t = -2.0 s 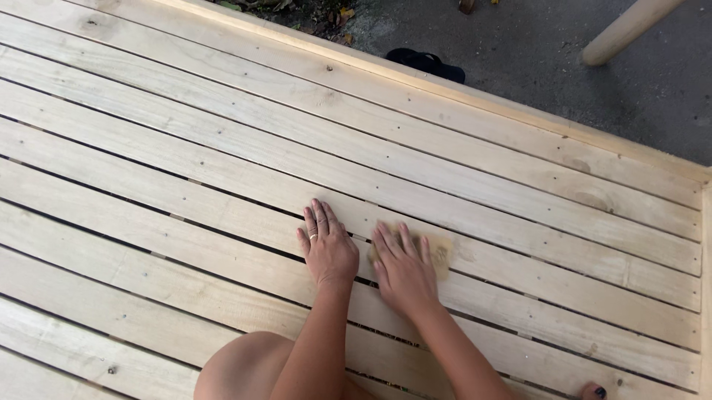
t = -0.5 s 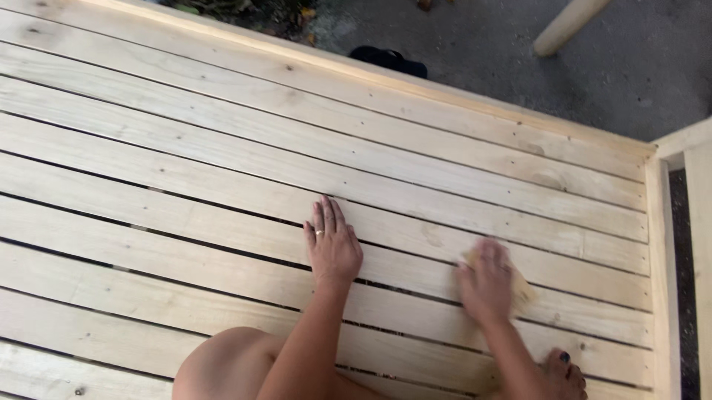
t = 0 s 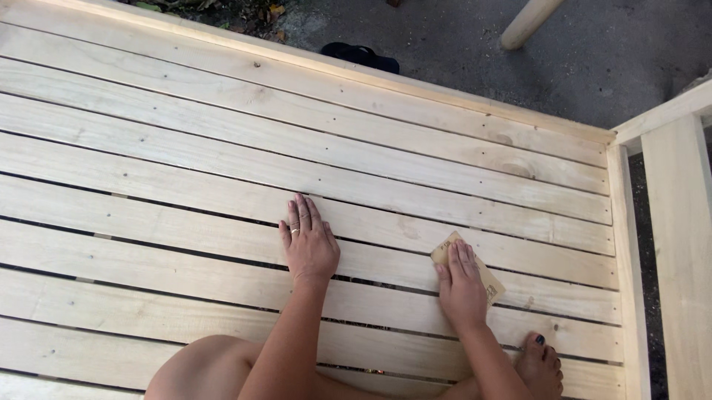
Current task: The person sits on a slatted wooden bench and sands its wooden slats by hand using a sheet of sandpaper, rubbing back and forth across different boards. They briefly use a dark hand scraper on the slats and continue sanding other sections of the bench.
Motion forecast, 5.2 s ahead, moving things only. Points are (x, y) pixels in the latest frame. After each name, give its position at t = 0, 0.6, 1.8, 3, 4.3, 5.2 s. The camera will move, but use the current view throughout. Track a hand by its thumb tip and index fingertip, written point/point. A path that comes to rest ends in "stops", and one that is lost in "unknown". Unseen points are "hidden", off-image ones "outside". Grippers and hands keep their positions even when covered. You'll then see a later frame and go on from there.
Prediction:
sandpaper sheet with tan back and dark grit side: (467, 270) (469, 262) (421, 267) (442, 260) (410, 243) (404, 239)
right hand: (441, 262)/(454, 240) (439, 252)/(445, 234) (391, 263)/(401, 237) (414, 269)/(418, 237) (383, 256)/(385, 228) (369, 250)/(382, 214)

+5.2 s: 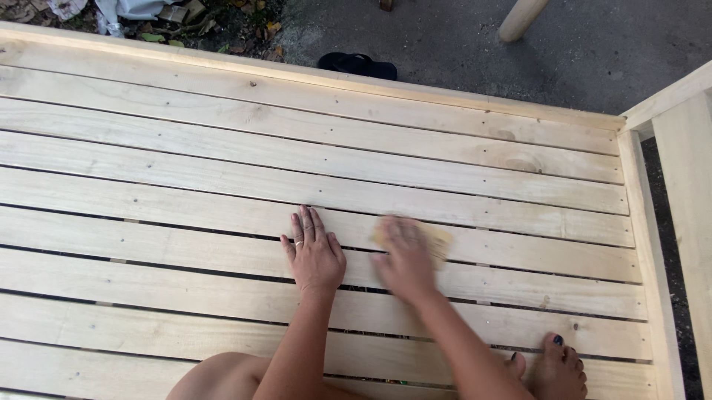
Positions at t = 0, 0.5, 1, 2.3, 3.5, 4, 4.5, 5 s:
sandpaper sheet with tan back and dark grit side: (412, 242) (475, 259) (408, 226) (278, 199) (464, 217) (284, 210) (418, 232) (432, 231)
left hand: (329, 235)/(309, 209) (327, 233)/(310, 208) (395, 229)/(385, 205) (300, 211)/(288, 181) (478, 239)/(476, 203) (304, 217)/(297, 187) (429, 257)/(434, 224) (443, 255)/(448, 221)
right hand: (377, 256)/(387, 219) (445, 265)/(454, 241) (431, 217)/(425, 220) (484, 234)/(496, 218) (490, 239)/(514, 219) (481, 240)/(505, 222) (488, 241)/(513, 222) (480, 241)/(506, 221)

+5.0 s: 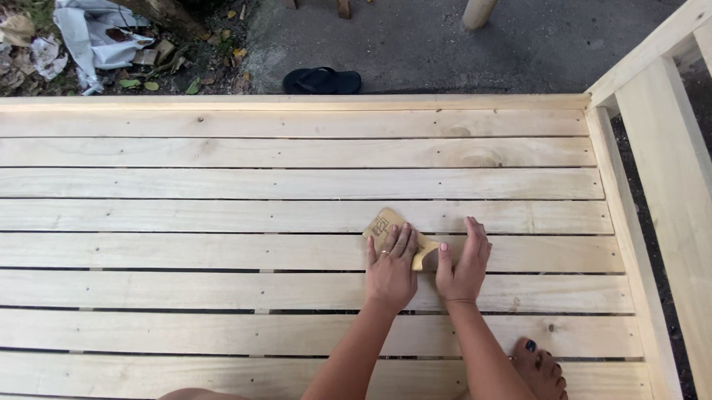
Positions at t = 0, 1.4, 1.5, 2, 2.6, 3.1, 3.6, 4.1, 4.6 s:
sandpaper sheet with tan back and dark grit side: (397, 238) (326, 257) (382, 255) (278, 266) (217, 256) (385, 240) (337, 243) (276, 251) (274, 247)
left hand: (411, 262)/(412, 225) (343, 275)/(337, 241) (395, 288)/(396, 259) (302, 277)/(288, 245) (252, 255)/(241, 228) (397, 266)/(395, 229) (348, 263)/(343, 231) (291, 264)/(278, 232) (292, 264)/(283, 234)
right hand: (443, 244)/(469, 219) (439, 235)/(459, 214) (441, 233)/(461, 213) (470, 229)/(485, 214) (443, 258)/(461, 236) (449, 256)/(466, 234) (394, 262)/(408, 233) (361, 256)/(373, 228) (362, 257)/(373, 229)

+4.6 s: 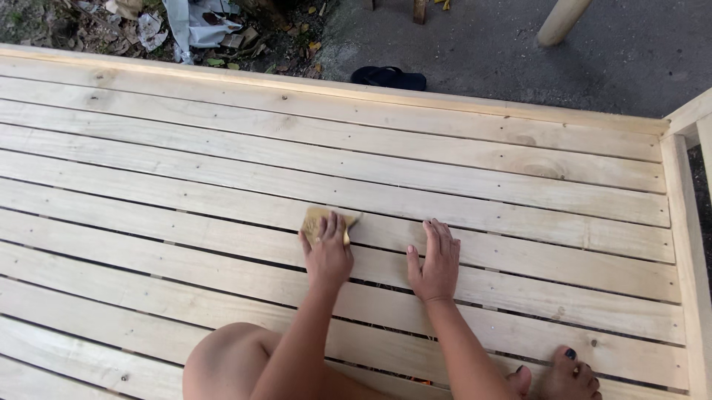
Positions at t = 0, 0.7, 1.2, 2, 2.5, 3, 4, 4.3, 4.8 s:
sandpaper sheet with tan back and dark grit side: (329, 226) (394, 237) (421, 237) (480, 237) (459, 242) (482, 248) (436, 273) (452, 277) (498, 269)
left hand: (343, 244)/(339, 216) (410, 254)/(403, 223) (416, 238)/(421, 231) (395, 236)/(401, 217) (399, 250)/(394, 220) stops
right hand: (412, 248)/(427, 224) (423, 243)/(440, 221) (471, 235)/(460, 229) (480, 237)/(484, 234) (459, 238)/(463, 235) (479, 257)/(492, 246) (455, 261)/(453, 257) (464, 266)/(465, 261) (496, 269)/(499, 259)

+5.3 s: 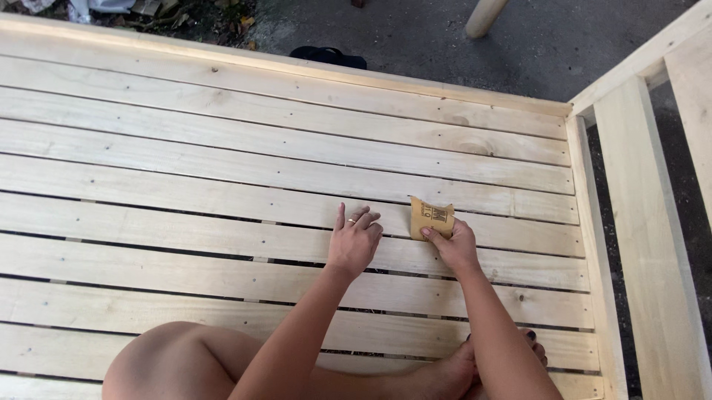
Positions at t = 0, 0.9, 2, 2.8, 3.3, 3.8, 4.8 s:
left hand: (379, 234)/(379, 230) (380, 237)/(382, 241) (387, 238)/(386, 238) (386, 244)/(397, 229) (381, 243)/(389, 230) (378, 245)/(372, 247) (386, 240)/(372, 233)

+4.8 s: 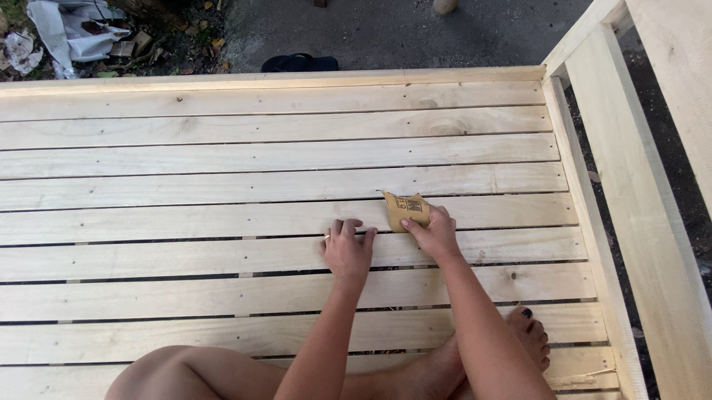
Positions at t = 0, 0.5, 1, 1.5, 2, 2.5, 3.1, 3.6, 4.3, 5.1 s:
sandpaper sheet with tan back and dark grit side: (407, 212) (409, 211) (416, 177) stops
left hand: (372, 232)/(358, 228) (349, 231)/(344, 216) (352, 225)/(344, 207) (352, 224)/(346, 205) stops
right hand: (402, 221)/(409, 208) (404, 221)/(410, 209) (405, 197)/(418, 184) (386, 230)/(391, 228) (377, 228)/(385, 229) (378, 232)/(384, 225) (379, 232)/(385, 226) (383, 231)/(383, 221) (389, 223)/(399, 224) (383, 228)/(383, 230)

